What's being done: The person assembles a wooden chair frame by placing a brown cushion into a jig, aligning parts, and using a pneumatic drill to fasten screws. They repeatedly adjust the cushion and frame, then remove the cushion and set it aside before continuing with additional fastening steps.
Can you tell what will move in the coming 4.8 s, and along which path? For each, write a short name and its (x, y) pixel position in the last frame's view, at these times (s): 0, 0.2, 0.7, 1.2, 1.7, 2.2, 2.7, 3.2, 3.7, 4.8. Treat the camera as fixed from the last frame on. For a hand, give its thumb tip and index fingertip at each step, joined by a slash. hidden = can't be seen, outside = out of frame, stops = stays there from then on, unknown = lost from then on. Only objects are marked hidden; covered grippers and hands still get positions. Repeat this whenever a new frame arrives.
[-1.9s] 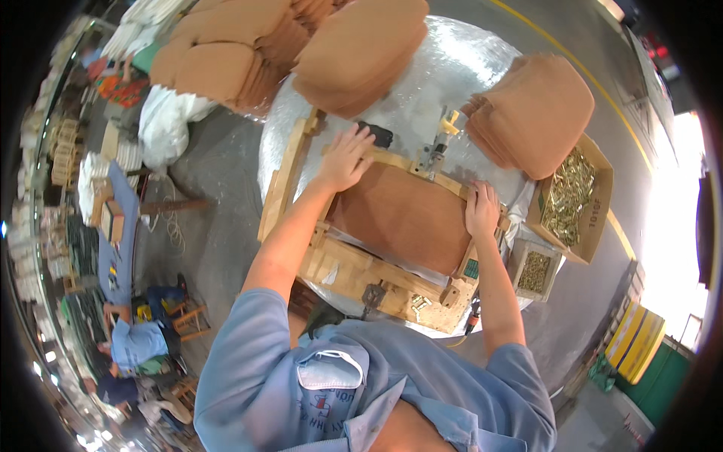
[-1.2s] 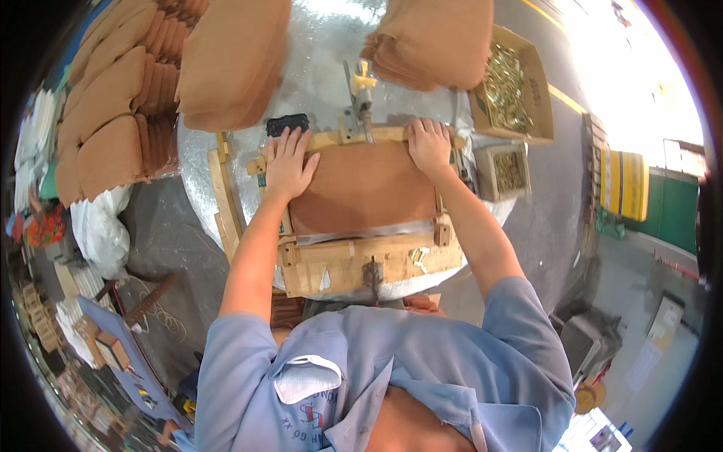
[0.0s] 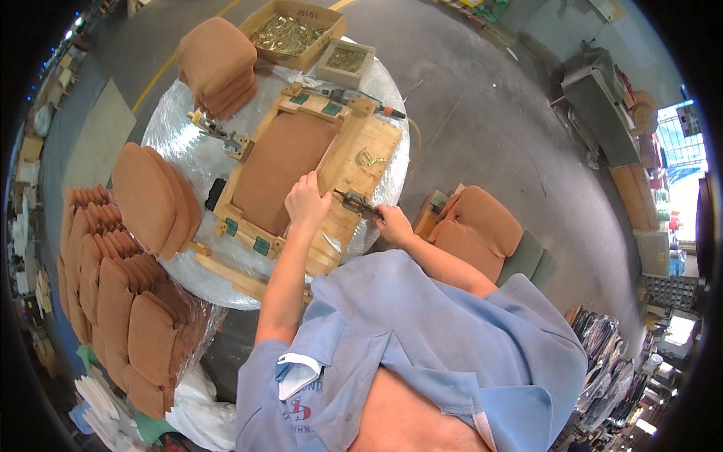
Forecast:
red-handled toggle clamp: (357, 205) (358, 204) (340, 190) (325, 192) (348, 199) stops
left hand: (329, 193)/(313, 176) (326, 196)/(312, 182) (319, 202)/(291, 169) (315, 206)/(289, 169) (237, 217)/(224, 233) (233, 220)/(240, 233) (240, 220)/(239, 236) (240, 222)/(240, 238) (238, 222)/(237, 238) (233, 214)/(232, 231)
right hand: (375, 221)/(375, 211) (376, 221)/(377, 211) (335, 191)/(344, 188) (319, 184)/(328, 184) (339, 127)/(342, 121) (287, 118)/(276, 110) (287, 113)/(282, 107) (265, 116)/(269, 110) (282, 122)/(272, 114) (258, 110)/(260, 103)

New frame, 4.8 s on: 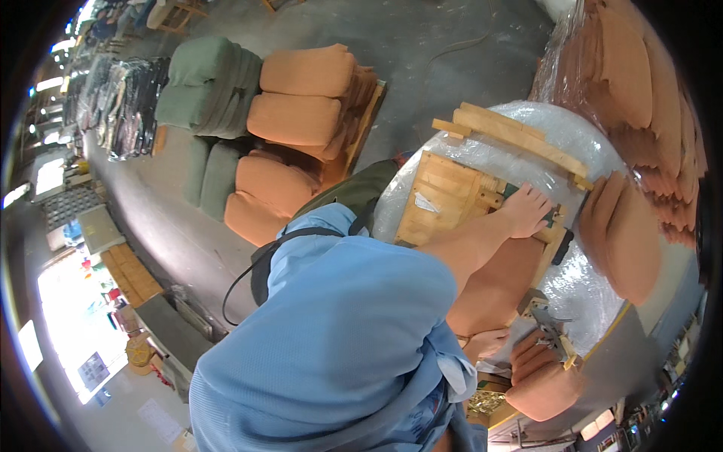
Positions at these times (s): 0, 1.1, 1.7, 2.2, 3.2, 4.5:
long wooden guide bar: (514, 138) (514, 138) (514, 138) (534, 146) (501, 314) (511, 298)
yellow-handled toggle clamp: (550, 328) (550, 328) (550, 328) (550, 328) (550, 328) (526, 322)
left hand: (544, 225)/(545, 203) (535, 212)/(537, 187) (535, 216)/(535, 192) (498, 144)/(511, 112) (520, 257)/(536, 268) (509, 285)/(518, 293)
right hand: (512, 331)/(509, 335) (503, 325)/(498, 325) (469, 309)/(476, 327) (367, 267)/(368, 274) (372, 263)/(373, 263) (586, 331)/(579, 332)

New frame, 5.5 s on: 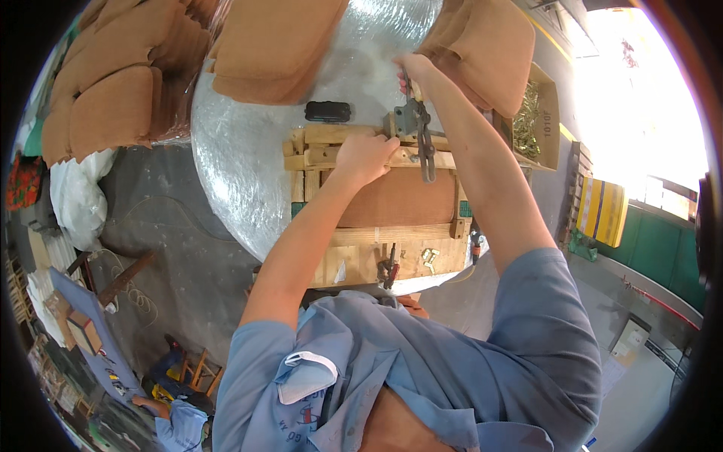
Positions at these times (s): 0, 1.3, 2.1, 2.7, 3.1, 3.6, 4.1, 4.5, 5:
small brass bracket: hidden hidden (418, 242) (395, 201) (303, 165) (304, 165) (300, 165) stops
small brass bracket: hidden hidden hidden hidden hidden (436, 240) (444, 235) (457, 170) (452, 166)
left hand: (384, 168)/(387, 150) (383, 176)/(370, 143) (416, 257)/(414, 251) (401, 207)/(395, 206) (306, 167)/(296, 167) (307, 170)/(296, 167) (300, 168)/(295, 164) stops
right hand: (388, 60)/(397, 72) (430, 258)/(437, 246) (428, 239)/(434, 236) (431, 237)/(435, 236) (432, 241)/(438, 237) (430, 242)/(435, 240) (440, 238)/(441, 237) (454, 175)/(457, 174) (451, 169)/(455, 170)

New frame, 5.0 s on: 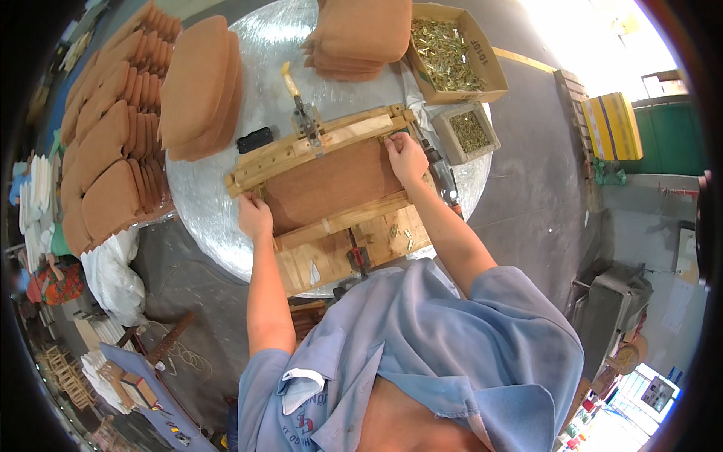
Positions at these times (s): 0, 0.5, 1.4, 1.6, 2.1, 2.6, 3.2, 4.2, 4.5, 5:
pneumatic screwdriver: (443, 177) (443, 177) (443, 177) (443, 177) (443, 177) (443, 177) (443, 177) (429, 156) (434, 149) (450, 238)
small brass screws: hidden hidden hidden hidden hidden (364, 222) (359, 239) (353, 269) (346, 262) hidden
left hand: (255, 198)/(251, 196) (254, 199)/(250, 198) (253, 198)/(248, 196) (252, 196)/(248, 194) (324, 257)/(321, 255) (339, 251)/(339, 249) (336, 229)/(353, 221) (326, 240)/(349, 225) (322, 236)/(336, 241) (401, 226)/(398, 238)
right hand: (389, 142)/(395, 141) (391, 147)/(397, 141) (393, 144)/(397, 139) (390, 148)/(394, 143) (369, 242)/(369, 228) (369, 232)/(368, 223) (368, 244)/(370, 231) (425, 162)/(437, 148) (427, 157)/(438, 147) (437, 239)/(442, 212)

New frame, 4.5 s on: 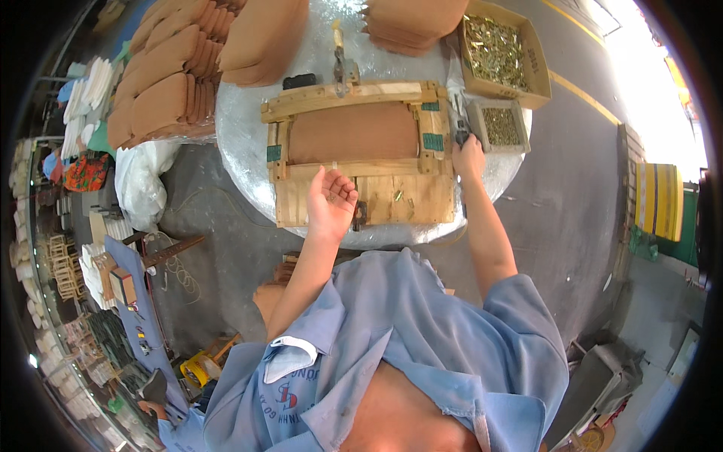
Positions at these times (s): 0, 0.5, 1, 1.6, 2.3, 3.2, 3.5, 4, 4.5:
pneumatic screwdriver: (463, 136) (444, 210) (371, 225) (379, 197) (367, 238) (360, 234) (369, 231) (381, 242) (390, 240)
small brass screws: (336, 199) hidden hidden hidden (289, 177) (292, 188) (297, 182) (304, 185) (312, 191)
left hand: (321, 167)/(333, 176) (400, 184)/(394, 196) (371, 193)/(372, 209) (338, 166)/(343, 187) (271, 133)/(313, 147) (294, 169)/(304, 170) (300, 162)/(309, 160) (312, 163)/(318, 163) (318, 166)/(324, 167)
right hand: (455, 142)/(469, 137) (432, 209)/(446, 185) (361, 233)/(369, 206) (343, 212)/(356, 199) (363, 219)/(404, 194) (352, 213)/(390, 188) (359, 210)/(396, 187) (370, 216)/(407, 197) (381, 218)/(416, 203)

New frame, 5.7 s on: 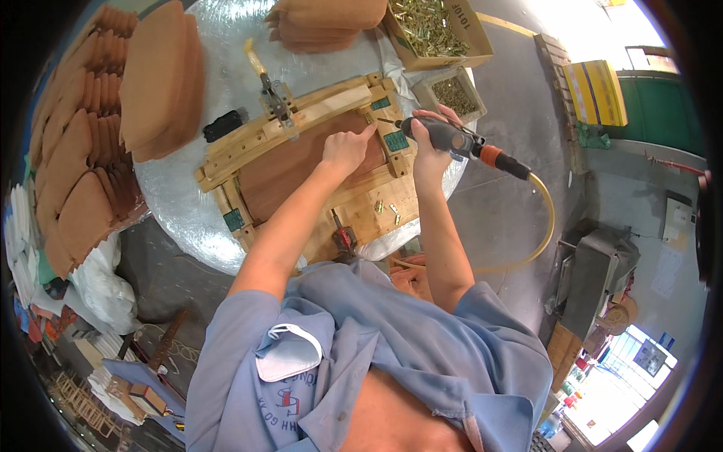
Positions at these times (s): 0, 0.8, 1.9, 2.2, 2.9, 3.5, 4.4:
pneumatic screwdriver: (452, 139) (443, 126) (431, 91) (457, 194) (432, 275) (449, 275) (446, 254)
small brass screws: hidden hidden hidden (313, 187) (311, 228) (316, 220) (320, 235)
left hand: (363, 140)/(372, 125) (366, 141)/(372, 126) (364, 137)/(367, 129) (295, 161)/(322, 156) (292, 197)/(336, 195) (313, 212)/(327, 207) (325, 242)/(319, 236)
right hand: (415, 122)/(442, 108) (405, 113)/(429, 98) (392, 96)/(413, 76) (430, 177)/(453, 154) (403, 263)/(427, 232) (426, 259)/(450, 229) (420, 247)/(434, 214)

